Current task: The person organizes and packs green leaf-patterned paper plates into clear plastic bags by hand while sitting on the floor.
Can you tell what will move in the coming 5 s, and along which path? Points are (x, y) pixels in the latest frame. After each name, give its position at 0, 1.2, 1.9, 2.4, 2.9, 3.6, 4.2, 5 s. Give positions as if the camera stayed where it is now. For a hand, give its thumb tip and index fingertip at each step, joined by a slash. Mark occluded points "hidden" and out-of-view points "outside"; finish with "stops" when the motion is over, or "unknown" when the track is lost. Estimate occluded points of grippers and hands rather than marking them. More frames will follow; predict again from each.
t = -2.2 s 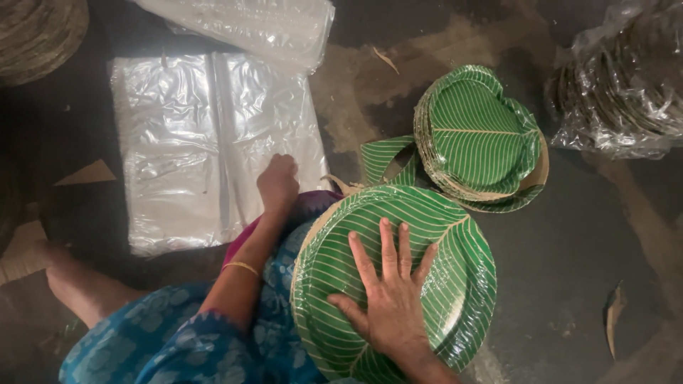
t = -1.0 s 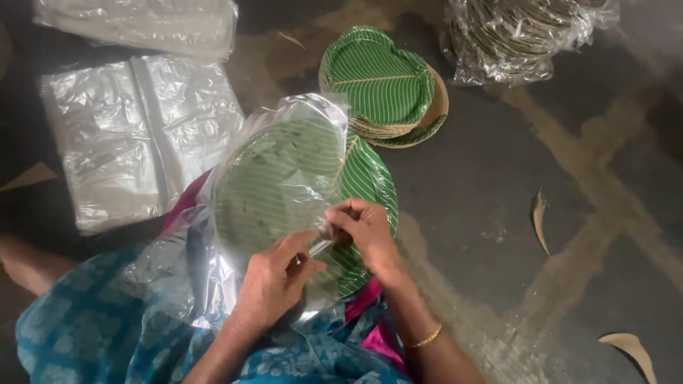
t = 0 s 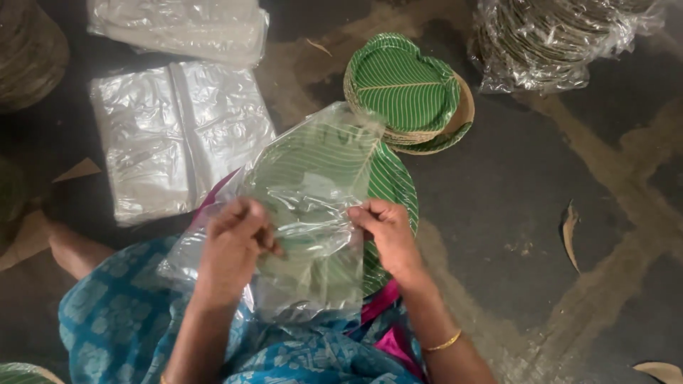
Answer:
clear plastic bag: (293, 219) (305, 202) (312, 191) (315, 197) (308, 198) (302, 194) (286, 245) (282, 203)
clear plastic bag: hidden (140, 178) (155, 188) stops
left hand: (276, 219)/(278, 230) (86, 191)/(80, 188) (315, 253)/(310, 239) (329, 228)/(325, 223) (337, 240)/(332, 232) (201, 169)/(211, 172) (244, 213)/(243, 198) (187, 246)/(223, 202)
right hand: (348, 213)/(348, 219) (361, 215)/(359, 218) (349, 213)/(353, 219) (325, 239)/(329, 231) (339, 223)/(340, 229) (364, 219)/(364, 225) (302, 218)/(300, 173) (352, 174)/(342, 162)

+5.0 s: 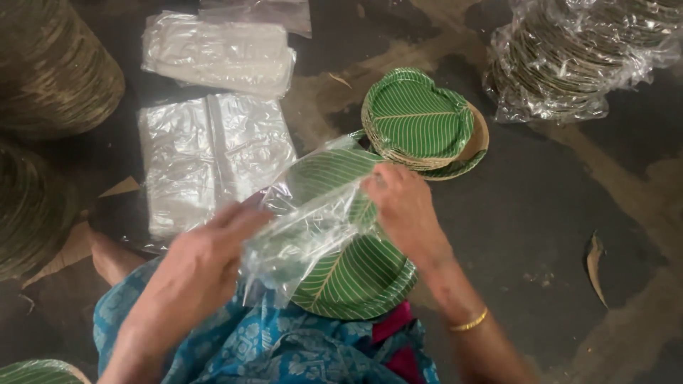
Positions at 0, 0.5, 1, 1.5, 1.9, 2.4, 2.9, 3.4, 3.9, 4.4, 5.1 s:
stack of green leaf-patterned paper plates: (336, 235) (336, 235) (336, 235) (342, 230) (341, 237) (347, 240) (361, 163) (375, 210) (521, 143) hidden hidden
clear plastic bag: (309, 219) (308, 81) (327, 130) (337, 159) (332, 165) (338, 205) (345, 173) (357, 216) (502, 148) hidden hidden
left hand: (224, 255)/(258, 216) (161, 134)/(154, 74) (255, 174)/(255, 136) (254, 191)/(264, 194) (271, 199)/(266, 204) (274, 300)/(268, 299) (235, 176)/(238, 182) (272, 269)/(269, 264) (245, 265)/(246, 260) (130, 337)/(119, 339) outside
right hand: (375, 192)/(366, 181) (394, 120)/(431, 86) (391, 168)/(391, 147) (414, 178)/(407, 166) (403, 182)/(377, 140) (437, 226)/(439, 222) (473, 166)/(477, 162) (415, 248)/(423, 236) (528, 205)/(521, 201) unknown

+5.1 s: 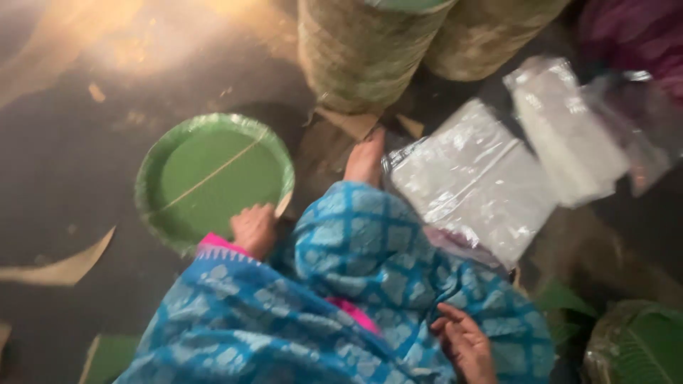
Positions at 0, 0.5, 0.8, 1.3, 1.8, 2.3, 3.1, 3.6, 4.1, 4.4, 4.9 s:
stack of green leaf-patterned paper plates: (400, 3) outside outside (559, 270) (560, 289) (559, 360) (406, 261) (475, 278) (489, 282) (494, 283) (510, 301)
few green leaf-patterned paper plates: hidden hidden hidden hidden hidden (504, 258) (213, 180) (214, 174) (217, 175) (219, 172) (395, 182)
left hand: (271, 220)/(270, 216) (379, 4)/outside (377, 8)/(379, 6) (567, 347)/(586, 318) (510, 331)/(534, 320) (408, 317)/(443, 308) (276, 188)/(272, 190) (282, 186)/(278, 184) (294, 188)/(284, 186) (278, 187)/(279, 188) (365, 230)/(373, 220)
right hand: (450, 325)/(445, 307) (446, 324)/(440, 307) (441, 328)/(437, 311) (618, 351)/(600, 279) (612, 346)/(606, 281) (583, 360)/(625, 335) (439, 326)/(447, 286) (497, 346)/(523, 311) (507, 348)/(538, 313) (511, 352)/(544, 317) (538, 346)/(557, 321)

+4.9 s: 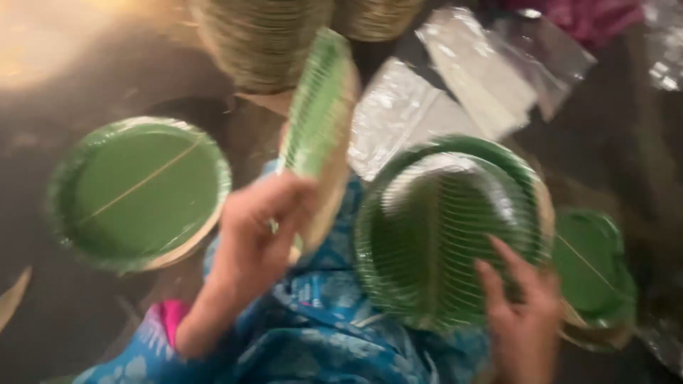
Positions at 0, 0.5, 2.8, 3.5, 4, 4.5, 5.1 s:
stack of green leaf-patterned paper plates: (454, 233) (492, 228) hidden hidden (407, 224) (398, 220) (473, 242)
few green leaf-patterned paper plates: (317, 144) (429, 202) hidden hidden hidden hidden hidden
small bunch of green leaf-patterned paper plates: hidden hidden outside outside (350, 73) (426, 215) (430, 223)
left hand: (299, 202)/(305, 189) (434, 293)/(438, 286) outside outside (304, 108)/(309, 105) (409, 332)/(429, 318) (442, 315)/(442, 287)
right hand: (485, 265)/(497, 238) (460, 272)/(494, 227) unknown

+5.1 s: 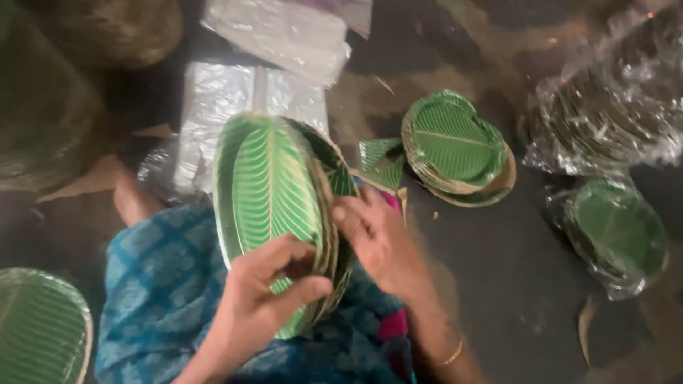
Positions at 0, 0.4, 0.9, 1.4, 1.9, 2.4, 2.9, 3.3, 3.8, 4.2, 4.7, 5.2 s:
stack of green leaf-patterned paper plates: (326, 208) (299, 207) (295, 206) (302, 209) (299, 209) (309, 206) (299, 213) (302, 210) (317, 207) (296, 212) (378, 223) (396, 227)
small bunch of green leaf-patterned paper plates: (272, 219) (253, 223) (248, 216) (167, 220) (246, 213) (221, 207) (243, 211) (244, 212) (195, 208) (234, 211) (250, 164) hidden
left hand: (326, 291)/(314, 267) (277, 254)/(290, 244) (280, 259)/(280, 239) (120, 256)/(105, 220) (276, 277)/(267, 245) (211, 273)/(192, 228) (279, 269)/(259, 226) (275, 272)/(265, 236) (201, 267)/(169, 222) (247, 287)/(214, 236) (247, 272)/(232, 229) (339, 199)/(326, 167)
right hand: (335, 213)/(331, 206) (298, 223)/(303, 192) (278, 248)/(291, 189) (288, 225)/(294, 183) (282, 228)/(293, 183) (297, 238)/(305, 184) (289, 231)/(291, 193) (291, 235)/(293, 196) (311, 236)/(313, 193) (270, 251)/(286, 197) (438, 239)/(440, 187) (452, 246)/(475, 211)

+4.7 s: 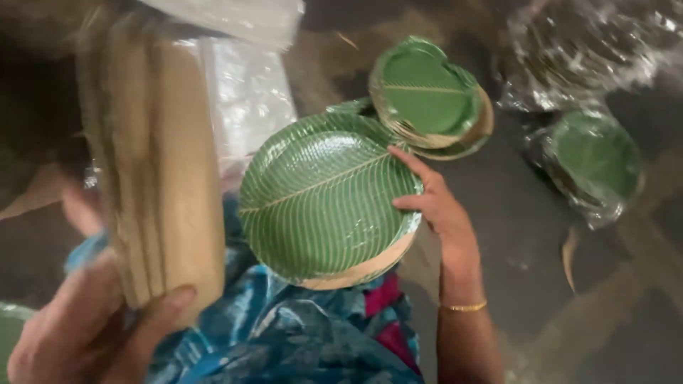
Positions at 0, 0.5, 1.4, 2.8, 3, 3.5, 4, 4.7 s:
clear plastic bag: (123, 172) (123, 172) (177, 175) (286, 227) (287, 227) (305, 227) (282, 231) (285, 234)
stack of green leaf-patterned paper plates: (331, 201) (355, 199) (347, 216) (340, 204) stops
left hand: (183, 293)/(150, 251) (285, 184)/(263, 152) (267, 195)/(248, 194) (350, 318)/(367, 253) (348, 322)/(360, 271) (353, 322)/(347, 292) (343, 323)/(348, 286) (337, 328)/(350, 284)
right hand: (396, 204)/(389, 149) (412, 207)/(431, 166) (292, 232)/(304, 177) (401, 197)/(392, 188) (407, 192)/(396, 191) (394, 200)/(391, 194) (390, 195)/(381, 198) (382, 203)/(384, 206)

